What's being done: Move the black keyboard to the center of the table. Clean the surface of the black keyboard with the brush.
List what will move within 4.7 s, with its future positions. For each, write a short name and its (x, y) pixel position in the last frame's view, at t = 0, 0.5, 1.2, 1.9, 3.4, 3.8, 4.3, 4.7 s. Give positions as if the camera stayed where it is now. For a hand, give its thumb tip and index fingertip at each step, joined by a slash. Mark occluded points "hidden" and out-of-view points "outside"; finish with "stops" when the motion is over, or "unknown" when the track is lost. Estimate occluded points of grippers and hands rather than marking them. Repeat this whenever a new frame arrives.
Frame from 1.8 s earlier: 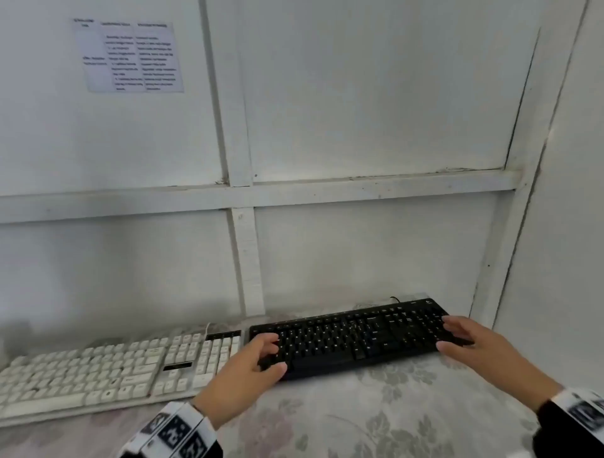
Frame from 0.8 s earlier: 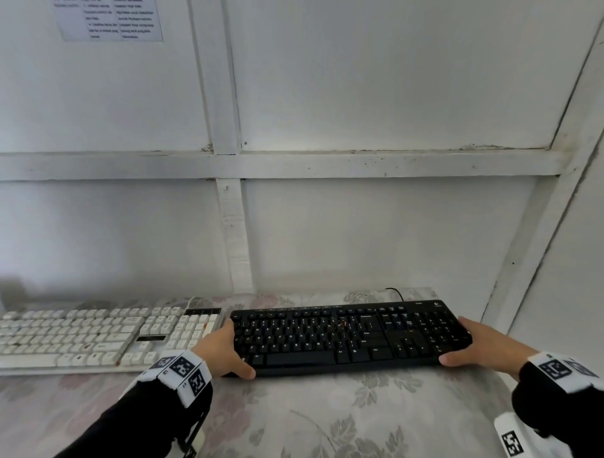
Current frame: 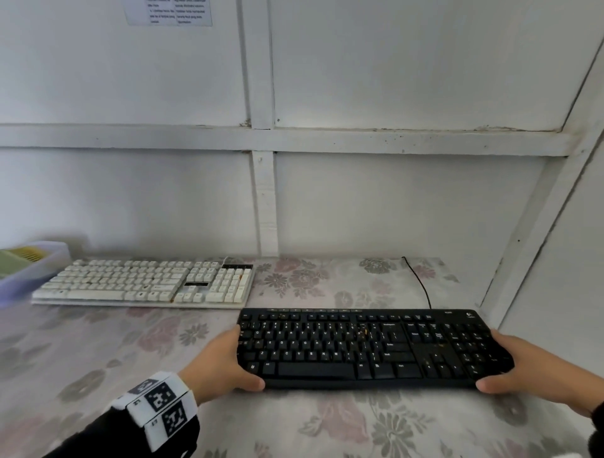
black keyboard: (370, 348) (300, 363) (219, 353) (207, 353) (224, 355) stops
translucent plastic container: (26, 272) (26, 272) (26, 272) (26, 272) (51, 280) (25, 293) outside outside
green brush with yellow bristles: (16, 260) (16, 260) (16, 260) (16, 260) (40, 266) (13, 278) outside outside
left hand: (264, 390)/(260, 339) (173, 420)/(188, 355) (87, 396)/(110, 341) (71, 380)/(77, 331) outside outside outside outside
right hand: (478, 399)/(467, 343) (391, 417)/(409, 351) (303, 399)/(324, 349) (233, 381)/(275, 323) outside/(37, 265) outside/(17, 275) outside outside

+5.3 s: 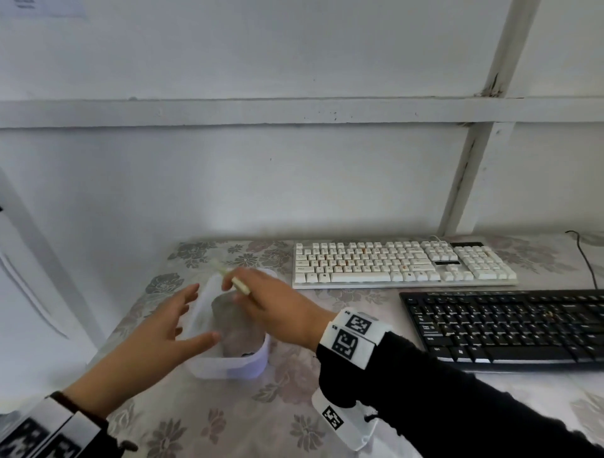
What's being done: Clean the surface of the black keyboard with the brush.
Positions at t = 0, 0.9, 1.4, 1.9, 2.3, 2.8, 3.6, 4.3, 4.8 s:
black keyboard: (543, 329) (543, 329) (528, 331) (527, 335) (526, 334) (522, 327) (516, 329) stops
green brush with yellow bristles: (234, 280) outside outside outside outside outside outside outside outside
left hand: (225, 343)/(205, 280) (488, 343)/(436, 281) (470, 368)/(447, 307) (484, 380)/(424, 329) (478, 380)/(418, 322) (461, 379)/(419, 306) (460, 383)/(413, 300) stops
right hand: (236, 291)/(224, 285) outside outside outside outside outside outside outside outside

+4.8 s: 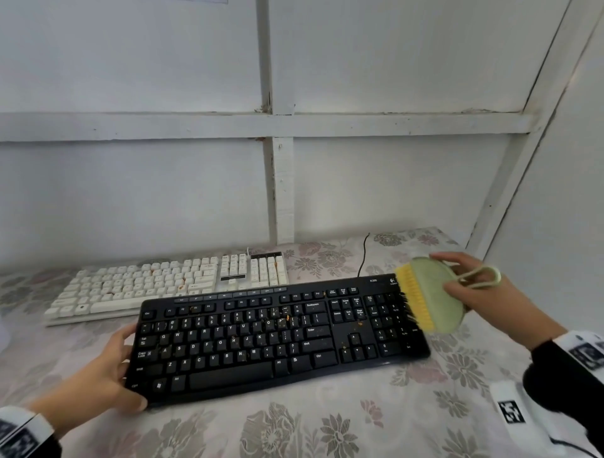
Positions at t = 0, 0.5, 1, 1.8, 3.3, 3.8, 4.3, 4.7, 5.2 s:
green brush with yellow bristles: (432, 295) (443, 286) (451, 336) (437, 330) (403, 293) (412, 288) (420, 300) (428, 347) (397, 316)
right hand: (443, 286)/(428, 259) (454, 274)/(436, 248) (455, 316)/(434, 298) (433, 305)/(413, 288) (406, 273)/(389, 251) (418, 269)/(400, 246) (426, 277)/(408, 255) (429, 325)/(408, 305) (401, 299)/(383, 279)

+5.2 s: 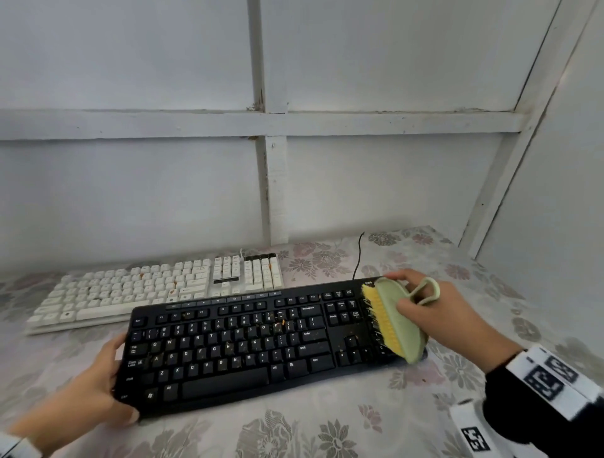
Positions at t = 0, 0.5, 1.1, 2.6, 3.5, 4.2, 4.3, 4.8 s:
green brush with yellow bristles: (394, 319) (391, 302) (397, 322) (393, 316) (371, 328) (376, 338) (385, 356) (373, 323)
left hand: (123, 426)/(138, 334) (127, 430)/(138, 333) (127, 424)/(141, 330) (123, 425)/(138, 332) (127, 426)/(140, 332) (124, 425)/(139, 335) (119, 438)/(137, 332) (126, 428)/(140, 335)
right hand: (398, 301)/(380, 281) (395, 282)/(379, 262) (402, 305)/(382, 284) (396, 291)/(379, 271) (377, 309)/(358, 289) (382, 316)/(363, 295) (386, 332)/(366, 312) (376, 303)/(359, 283)

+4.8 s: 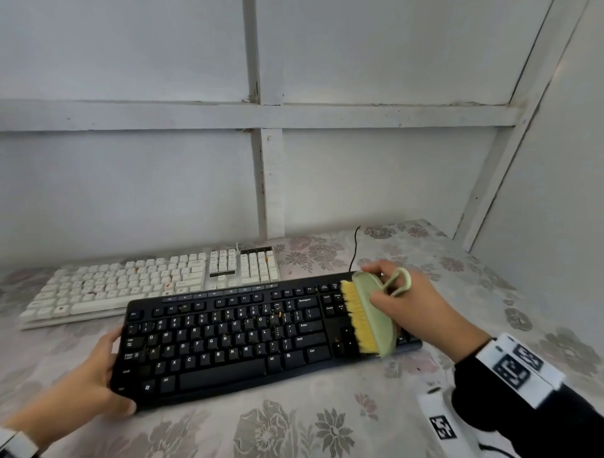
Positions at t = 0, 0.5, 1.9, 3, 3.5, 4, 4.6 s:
green brush with yellow bristles: (369, 314) (351, 285) (360, 336) (339, 285) (352, 317) (358, 362) (327, 325)
right hand: (372, 294)/(355, 275) (354, 267)/(341, 245) (361, 311)/(347, 299) (343, 266)/(331, 247) (350, 287)/(339, 275) (348, 327)/(336, 319) (327, 304)/(318, 289)

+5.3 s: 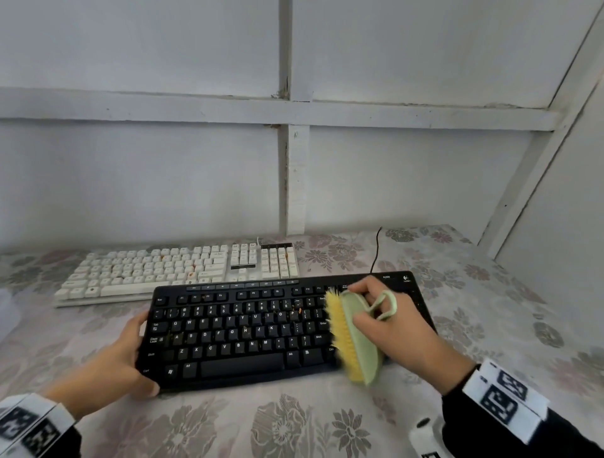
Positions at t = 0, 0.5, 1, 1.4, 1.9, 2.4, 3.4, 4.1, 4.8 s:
green brush with yellow bristles: (353, 336) (351, 297) (350, 309) (336, 320) (337, 292) (342, 365) (320, 288) (321, 323) (320, 355)
right hand: (356, 313)/(345, 299) (353, 270)/(345, 255) (349, 277)/(340, 265) (340, 291)/(329, 276) (341, 264)/(333, 248) (338, 327)/(326, 317) (325, 267)/(317, 247) (322, 292)/(312, 277) (319, 329)/(304, 304)

